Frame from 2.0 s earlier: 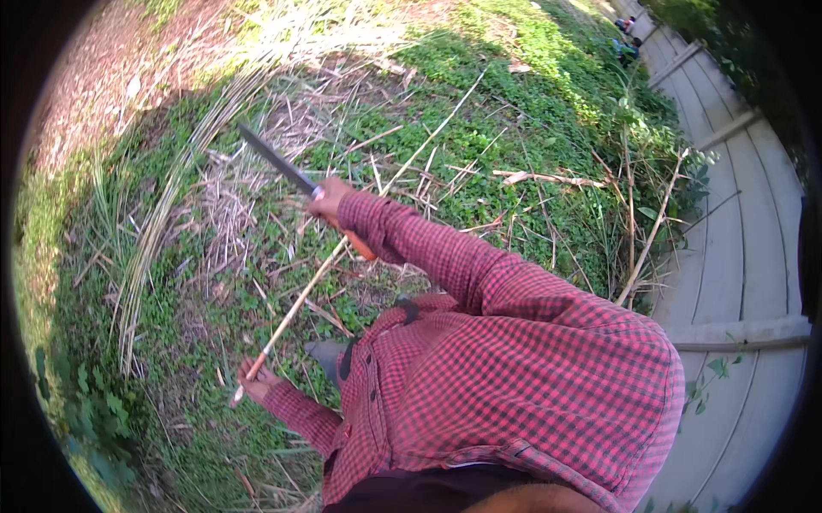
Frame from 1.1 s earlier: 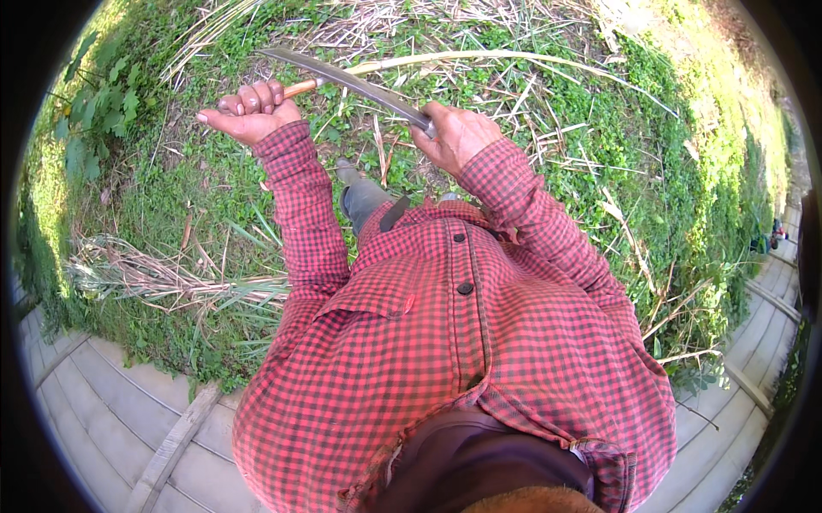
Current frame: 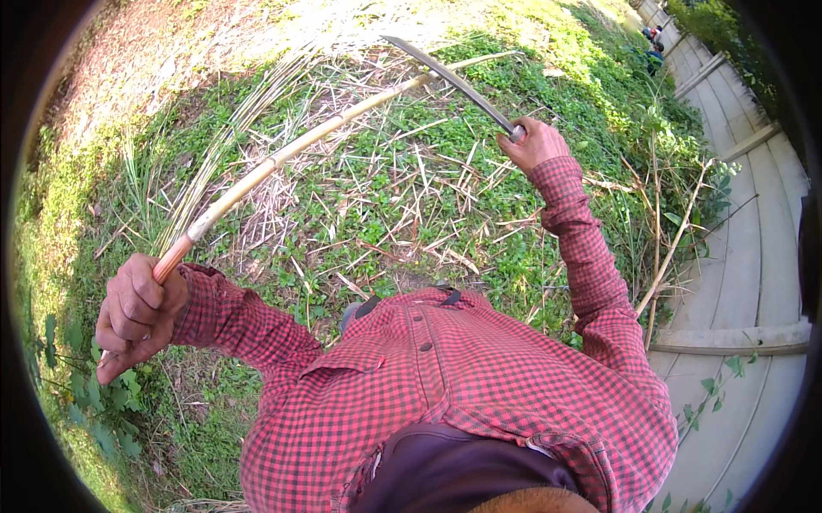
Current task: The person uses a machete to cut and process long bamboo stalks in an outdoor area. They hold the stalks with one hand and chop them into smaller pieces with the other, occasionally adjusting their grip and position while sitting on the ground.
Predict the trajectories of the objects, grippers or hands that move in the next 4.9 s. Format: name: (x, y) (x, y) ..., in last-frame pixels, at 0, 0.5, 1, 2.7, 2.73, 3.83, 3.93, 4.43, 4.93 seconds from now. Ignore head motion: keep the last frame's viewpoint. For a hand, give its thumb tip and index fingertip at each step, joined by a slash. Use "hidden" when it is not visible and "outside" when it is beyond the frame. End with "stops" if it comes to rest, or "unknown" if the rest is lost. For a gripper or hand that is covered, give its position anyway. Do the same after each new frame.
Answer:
machete with orange handle: (462, 86) (485, 100) (342, 155) (304, 223) (305, 224) (270, 318) (267, 317) (249, 300) (234, 355)
pale yellow bamboo stalk: (340, 119) (353, 173) (329, 191) (328, 252) (329, 253) (365, 220) (384, 224) (381, 226) (281, 325)
left hand: (104, 381)/(133, 345) (111, 269)/(152, 262) (171, 296)/(188, 264) (267, 345)/(254, 336) (266, 345)/(255, 336) (251, 321)/(244, 318) (252, 321)/(246, 318) (260, 333)/(243, 326) (275, 333)/(268, 330)
right hand: (504, 139)/(519, 134) (494, 167)/(504, 157) (382, 207)/(390, 185) (338, 249)/(337, 235) (338, 250)/(337, 236) (335, 323)/(336, 295) (335, 320)/(331, 292) (311, 307)/(302, 281) (296, 323)/(276, 303)

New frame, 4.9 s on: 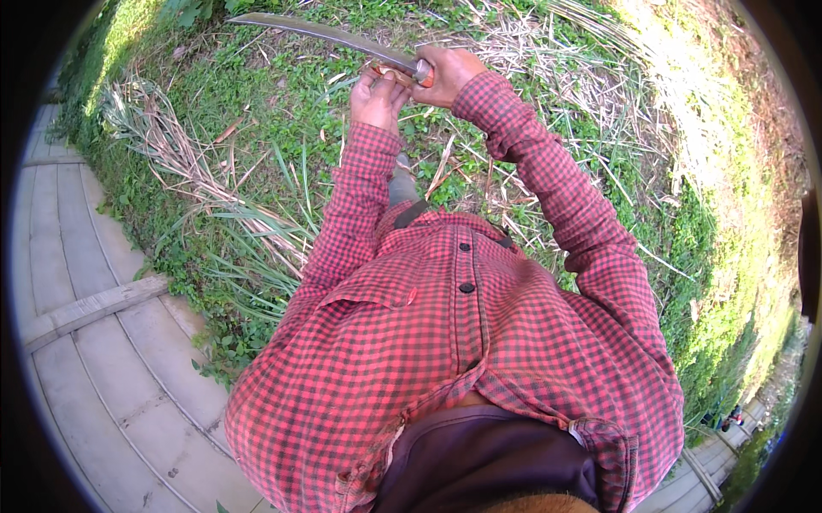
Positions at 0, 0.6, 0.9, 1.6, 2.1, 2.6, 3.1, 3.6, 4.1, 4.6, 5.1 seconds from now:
machete with orange handle: (349, 41) (421, 35) (506, 64) (509, 87) (522, 87) (551, 88) (574, 62) (517, 47) (512, 50) (517, 79) (440, 67)
pale yellow bamboo stalk: (401, 77) (489, 128) (518, 150) (501, 125) (511, 126) (535, 124) (542, 82) (566, 139) (582, 168) (562, 152) (549, 141)
left hand: (390, 72)/(389, 67) (400, 80)/(398, 72) (398, 84)/(400, 78) (405, 73)/(413, 67) (413, 62)/(415, 64) (414, 52)/(422, 44) (423, 115)/(425, 118) (447, 51)/(450, 68) (448, 75)/(444, 87) (401, 53)/(401, 44) (402, 53)/(397, 48)
right hand: (411, 90)/(422, 66) (451, 83)/(460, 64) (529, 112)/(538, 104) (511, 124)/(501, 117) (520, 126)/(509, 117) (551, 120)/(535, 111) (553, 83)/(549, 72) (507, 84)/(510, 81) (492, 95)/(501, 91) (500, 100)/(503, 96) (467, 130)/(487, 126)

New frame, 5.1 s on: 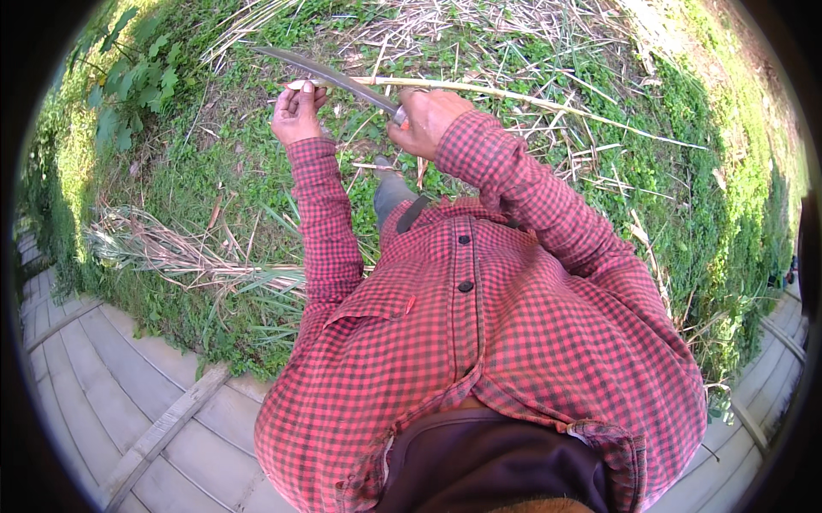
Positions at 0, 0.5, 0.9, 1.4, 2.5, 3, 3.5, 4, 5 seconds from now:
machete with orange handle: (344, 81) (484, 84) (530, 169) hidden (562, 124) (491, 44) outside outside (188, 162)
pale yellow bamboo stalk: (495, 91) (502, 82) (520, 55) (519, 55) (407, 163) (319, 108) (186, 97) (155, 34) hidden
left hand: (308, 84)/(302, 81) (297, 63)/(293, 60) (280, 14)/(275, 16) (287, 21)/(293, 21) (151, 300)/(152, 290) (147, 263)/(150, 254) (128, 247)/(131, 239) (234, 167)/(241, 168) (326, 256)/(330, 253)
right hand: (402, 126)/(422, 110) (494, 138)/(508, 136) (532, 223)/(543, 214) (529, 274)/(530, 280) (575, 114)/(569, 110) (514, 21)/(509, 20) outside outside (191, 167)/(198, 165)

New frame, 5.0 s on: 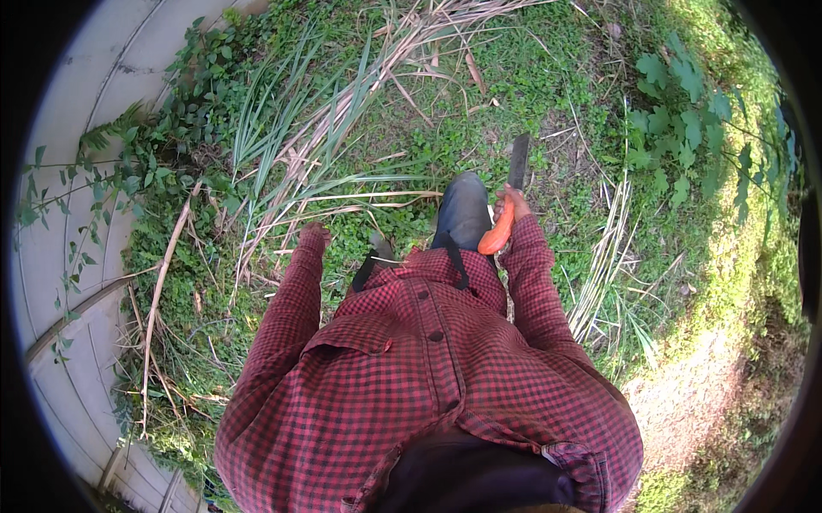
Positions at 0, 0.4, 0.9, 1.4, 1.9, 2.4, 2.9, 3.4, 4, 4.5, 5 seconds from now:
machete with orange handle: (512, 186) (469, 120) (477, 103) (484, 100) (482, 101) (469, 103) (481, 69) (418, 55) (417, 208) (438, 152) (470, 114)
bamboo stalk with dry brown sheaths: hidden hidden hidden hidden (406, 54) outside outside (228, 326) (426, 481) (446, 443) (432, 398)
left hand: (320, 220)/(321, 223) (343, 185)/(345, 188) (401, 89)/(397, 86) (395, 77)/(386, 69) (404, 81)/(399, 81) (411, 40)/(404, 48) unknown
right hand: (503, 186)/(498, 193) (463, 133)/(464, 138) (479, 124)/(479, 123) (484, 122)/(485, 120) (483, 120)/(483, 120) (464, 115)/(466, 119) (475, 79)/(476, 82) (447, 73)/(442, 68) (468, 191)/(438, 177) (466, 163)/(457, 152) (449, 126)/(446, 119)

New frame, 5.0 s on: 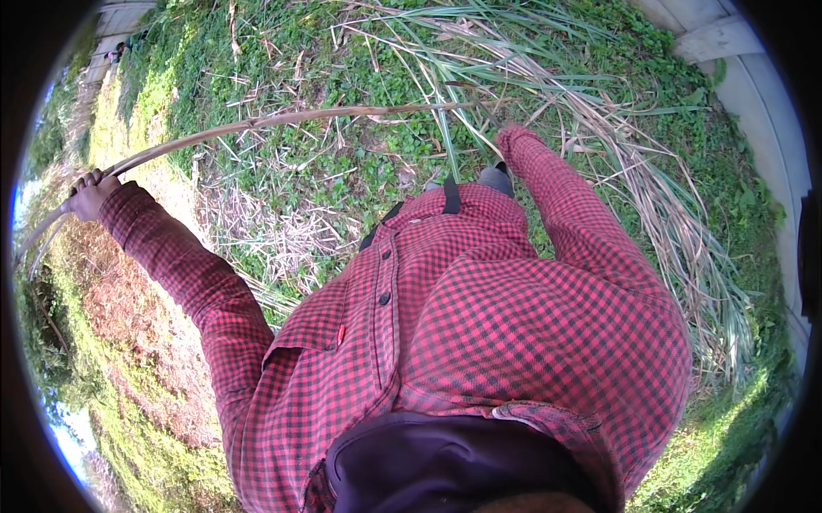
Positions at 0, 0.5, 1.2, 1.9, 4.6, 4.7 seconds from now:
machete with orange handle: (506, 152) (546, 187) (388, 101) (452, 99) (597, 189) (597, 189)
bamboo stalk with dry brown sheaths: (225, 130) (254, 121) (239, 96) (307, 75) (439, 160) (436, 161)
left hand: (65, 213)/(77, 188) (144, 162)/(155, 149) (137, 123)/(152, 112) (159, 98)/(180, 70) (412, 194)/(405, 186) (409, 201)/(402, 193)
right hand: (491, 135)/(501, 135) (532, 183)/(534, 195) (423, 154)/(443, 145) (482, 124)/(489, 122) unknown

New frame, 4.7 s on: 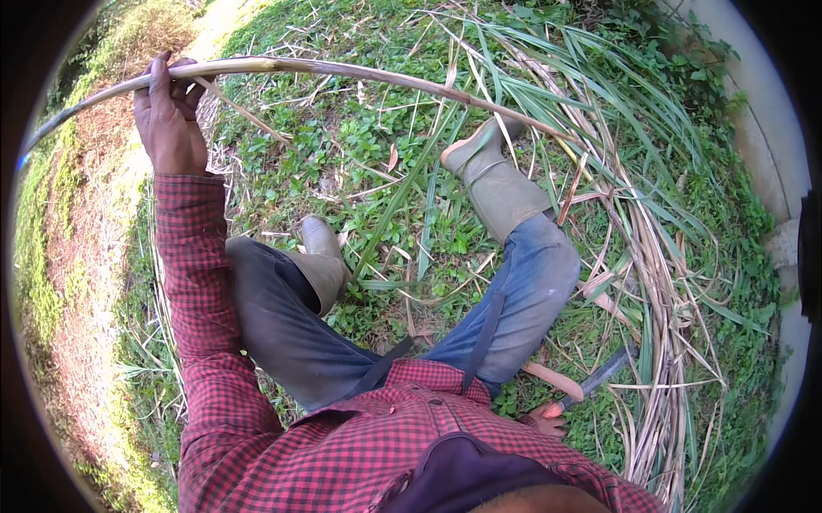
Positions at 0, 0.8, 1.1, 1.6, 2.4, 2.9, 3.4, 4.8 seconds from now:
machete with orange handle: (591, 382) (591, 382) (591, 382) (591, 382) (607, 314) (615, 232) (399, 180) (272, 131)
bamboo stalk with dry brown sheaths: (293, 65) (437, 75) (490, 121) (448, 216) (336, 116) (225, 252) (316, 254) (229, 194)
left hand: (156, 68)/(170, 58) (309, 29)/(317, 35) (531, 131)/(526, 136) (534, 254)/(536, 266) (336, 107)/(354, 110) (240, 190)/(250, 175) (301, 284)/(276, 265) (238, 335)/(248, 341)

